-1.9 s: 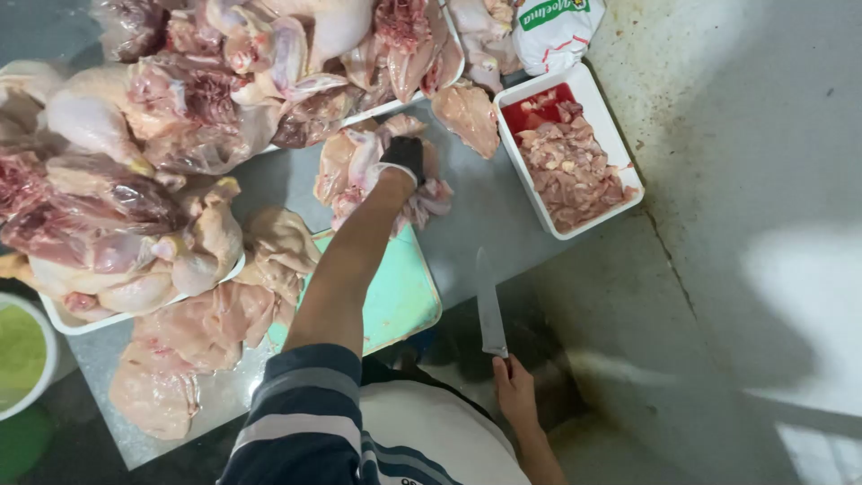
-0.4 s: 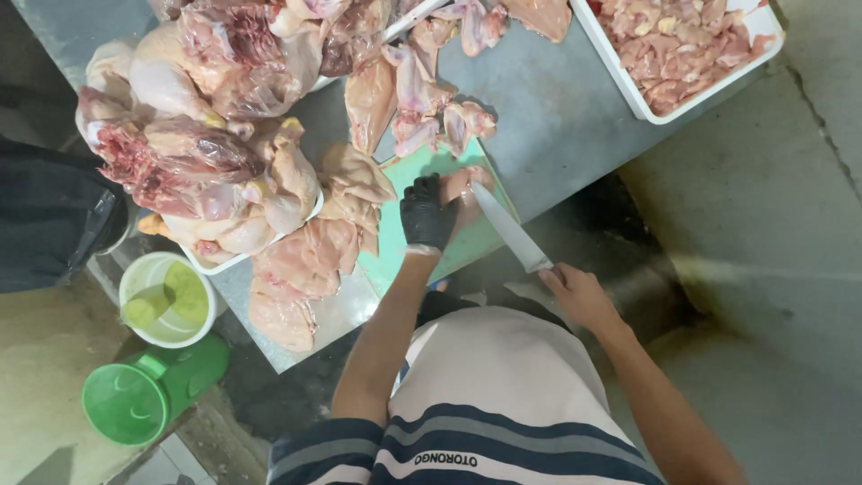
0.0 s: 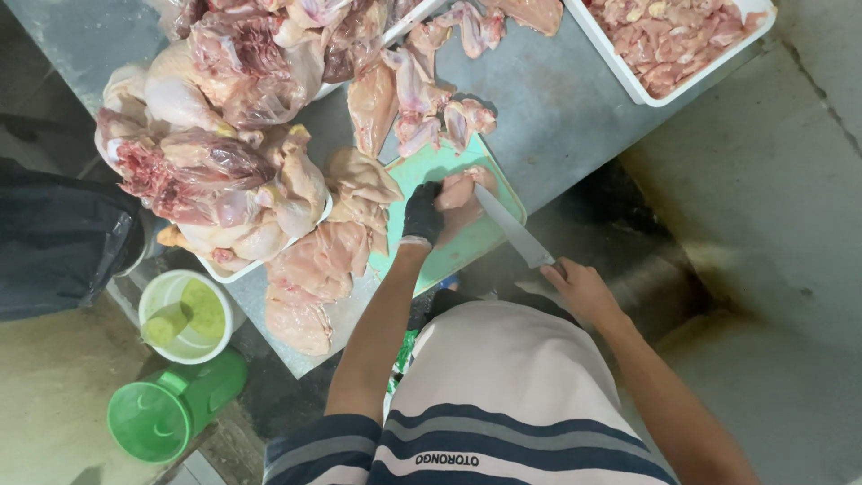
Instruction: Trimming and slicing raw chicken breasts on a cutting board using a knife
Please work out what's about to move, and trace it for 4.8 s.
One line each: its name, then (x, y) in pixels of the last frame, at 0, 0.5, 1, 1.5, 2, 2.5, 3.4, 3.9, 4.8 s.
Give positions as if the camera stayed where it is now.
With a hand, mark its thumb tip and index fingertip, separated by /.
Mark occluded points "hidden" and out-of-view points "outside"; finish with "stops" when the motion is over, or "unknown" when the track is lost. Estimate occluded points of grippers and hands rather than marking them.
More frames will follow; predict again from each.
large kitchen knife: (516, 233) (512, 225) (487, 199) (445, 162) (442, 190) (537, 212) (497, 203) (468, 185) (470, 210)
boneless chicken breast: (461, 198) (457, 205) (438, 186) (461, 189) (460, 182) (461, 176) (442, 203) (439, 207) (434, 191)
left hand: (440, 208)/(441, 183) (452, 176)/(444, 177) (418, 177)/(414, 164) (451, 176)/(465, 165) (450, 165)/(447, 149) (458, 171)/(452, 145) (442, 164)/(436, 168) (435, 174)/(437, 174) (428, 169)/(421, 170)
right hand: (542, 269)/(555, 280) (543, 258)/(554, 262) (524, 226)/(539, 249) (472, 198)/(482, 214) (473, 214)/(483, 229) (556, 252)/(569, 271) (527, 239)/(544, 256) (491, 214)/(509, 233) (501, 235)/(523, 250)

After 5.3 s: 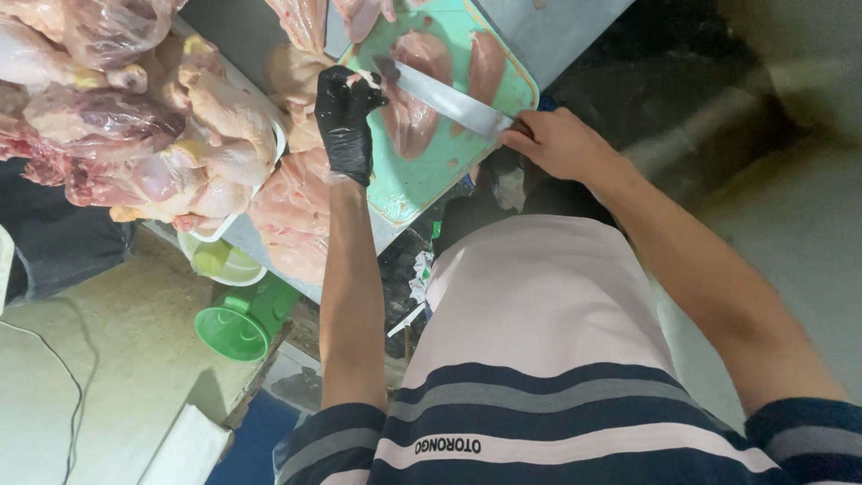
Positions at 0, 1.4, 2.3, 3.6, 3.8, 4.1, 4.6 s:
large kitchen knife: (455, 105) (488, 174) (454, 176) (486, 121) (475, 140) (474, 159) (528, 96)
boneless chicken breast: (416, 94) (416, 94) (416, 94) (416, 94) (416, 94) (416, 94) (350, 65)
small chicken trimming: (364, 79) (417, 154) (412, 160) hidden hidden hidden hidden
left hand: (359, 78)/(353, 80) (419, 158)/(411, 154) (412, 159)/(409, 162) (275, 300)/(270, 296) (270, 291)/(260, 286) (413, 166)/(406, 146) (372, 112)/(367, 102)
right hand: (501, 134)/(531, 147) (541, 213)/(564, 189) (491, 205)/(513, 178) (533, 153)/(578, 140) (530, 175)/(565, 178) (525, 208)/(550, 223) (559, 156)/(579, 175)

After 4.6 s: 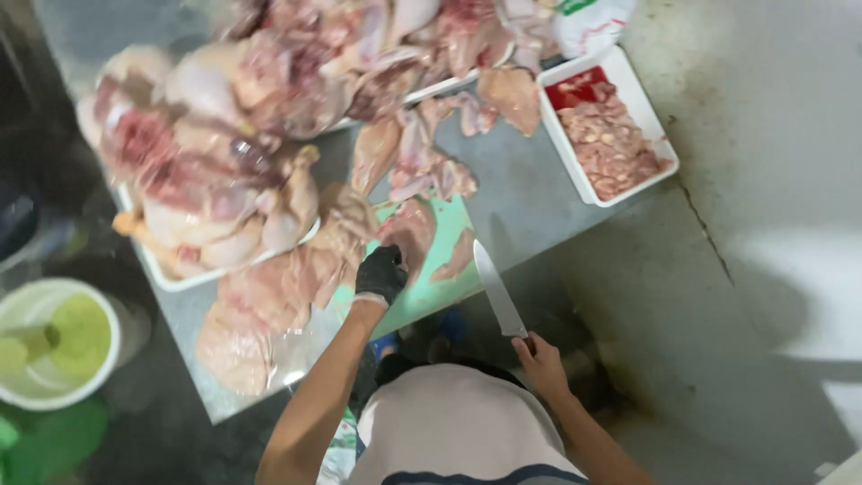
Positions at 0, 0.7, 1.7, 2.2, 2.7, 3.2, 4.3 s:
large kitchen knife: (500, 296) (526, 292) (518, 291) (544, 286) (507, 293) (500, 290) (488, 303)
boneless chicken breast: (408, 236) (493, 218) stops
narrow chicken tenderloin strip: (457, 256) (486, 260) (462, 265) (489, 255) (489, 255) (485, 258) (480, 259)
left hand: (400, 269)/(397, 263) (493, 247)/(485, 238) (430, 296)/(434, 291) (560, 188)/(571, 179) (468, 269)/(464, 255) (485, 270)/(487, 240) (491, 268)/(480, 237)
right hand: (514, 340)/(524, 360) (543, 325)/(544, 334) (532, 336)/(536, 352) (546, 330)/(547, 347) (525, 333)/(523, 346) (515, 330)/(514, 346) (500, 334)/(497, 350)

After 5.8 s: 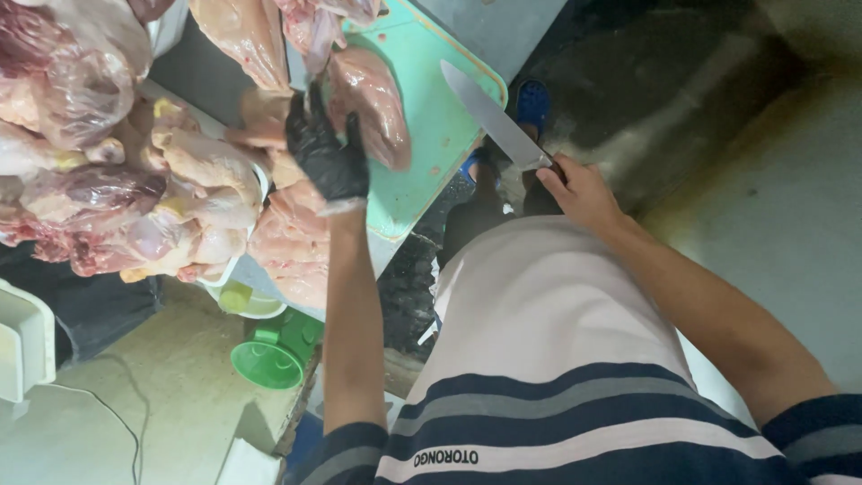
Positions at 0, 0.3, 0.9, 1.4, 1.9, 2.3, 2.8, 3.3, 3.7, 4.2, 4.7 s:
large kitchen knife: (502, 127) (519, 100) (480, 56) (492, 120) (475, 120) (469, 127) (469, 180) (482, 166) (461, 115) (415, 120) (514, 88)
boneless chicken breast: (369, 105) (422, 73) (457, 59) (459, 66) (463, 71) (458, 70) (461, 80) (444, 99) (444, 99) (444, 99) (450, 88)
narrow chicken tenderloin strip: (263, 128) (293, 121) (293, 121) (293, 121) (293, 121) (293, 121) (293, 121) hidden hidden hidden hidden
small thin chicken slice: hidden hidden hidden hidden hidden hidden hidden (336, 114) (363, 89) (336, 115) (294, 121)
left hand: (352, 107)/(313, 82) (440, 94)/(432, 52) (470, 103)/(461, 54) (471, 107)/(467, 57) (477, 104)/(465, 55) (480, 106)/(462, 51) (474, 95)/(462, 47) (288, 121)/(299, 108) (382, 91)/(357, 105) (348, 105)/(303, 90) (451, 122)/(436, 75)
right hand: (540, 170)/(556, 183) (556, 155)/(575, 171) (514, 100)/(529, 119) (530, 155)/(545, 156) (507, 143)/(520, 156) (502, 150)/(522, 152) (511, 207)/(524, 211) (530, 198)/(546, 205) (509, 160)/(529, 173) (458, 157)/(481, 165) (553, 144)/(569, 166)

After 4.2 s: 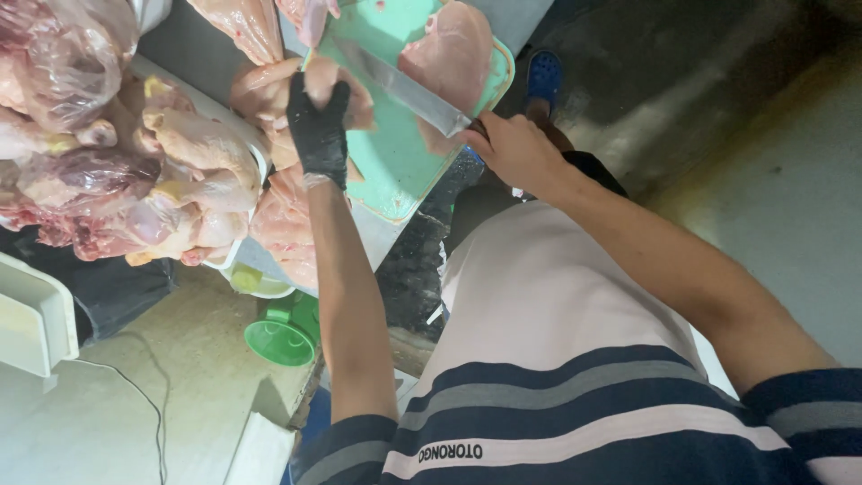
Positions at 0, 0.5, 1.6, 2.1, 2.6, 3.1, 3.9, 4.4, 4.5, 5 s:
large kitchen knife: (415, 96) (522, 57) (461, 48) (449, 82) (460, 115) (475, 209) (531, 53) (476, 22) (486, 49) (454, 57)
boneless chicken breast: (447, 67) (453, 59) (452, 47) (455, 53) (457, 52) (462, 79) (455, 57) (448, 63) (451, 59) (446, 65)
small thin chicken slice: (334, 92) (291, 99) (291, 99) (291, 99) (291, 99) (291, 99) hidden hidden hidden hidden
thin chicken cutlet: hidden hidden hidden hidden hidden (444, 37) (281, 96) stops
left hand: (345, 81)/(298, 66) (455, 96)/(438, 45) (478, 78)/(469, 21) (485, 83)/(467, 24) (497, 84)/(470, 21) (434, 61)/(423, 18) (479, 71)/(470, 19) (483, 79)/(466, 25) stops
right hand: (461, 134)/(486, 142) (564, 118)/(581, 141) (504, 89)/(520, 97) (495, 110)/(520, 117) (502, 137)/(526, 140) (520, 217)/(537, 221) (573, 104)/(593, 130) (511, 65)/(534, 76) (527, 92)/(551, 94) (496, 92)/(523, 98)

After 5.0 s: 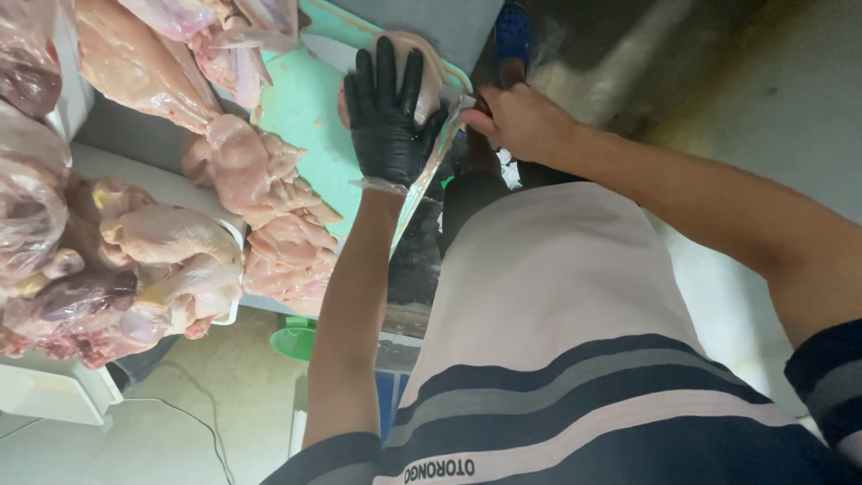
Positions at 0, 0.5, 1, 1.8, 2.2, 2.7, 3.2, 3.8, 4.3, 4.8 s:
large kitchen knife: (411, 86) (414, 116) (440, 149) (472, 185) (377, 132) (461, 211) (414, 136) (450, 132) (374, 132) (412, 127)
boneless chicken breast: (404, 86) (405, 84) (410, 83) (407, 86) (407, 86) (407, 86) (407, 86) (407, 86) (411, 82) (419, 62)
broad thin chicken cutlet: hidden hidden hidden (330, 119) (332, 151) (282, 167) (244, 179) (251, 173) stops
left hand: (443, 105)/(418, 53) (452, 111)/(421, 51) (463, 117)/(421, 49) (276, 126)/(268, 112) (277, 179)/(275, 163) (242, 205)/(215, 210) (306, 172)/(230, 173) (345, 125)/(344, 124) (362, 134)/(350, 121) (367, 104)/(361, 112)
right hand: (462, 117)/(491, 113) (464, 135)/(493, 133) (481, 167)/(507, 168) (530, 205)/(549, 198) (428, 172)/(455, 166) (511, 240)/(528, 219) (476, 186)/(500, 194) (509, 175)/(538, 184) (423, 166)/(449, 156) (471, 167)/(489, 132)

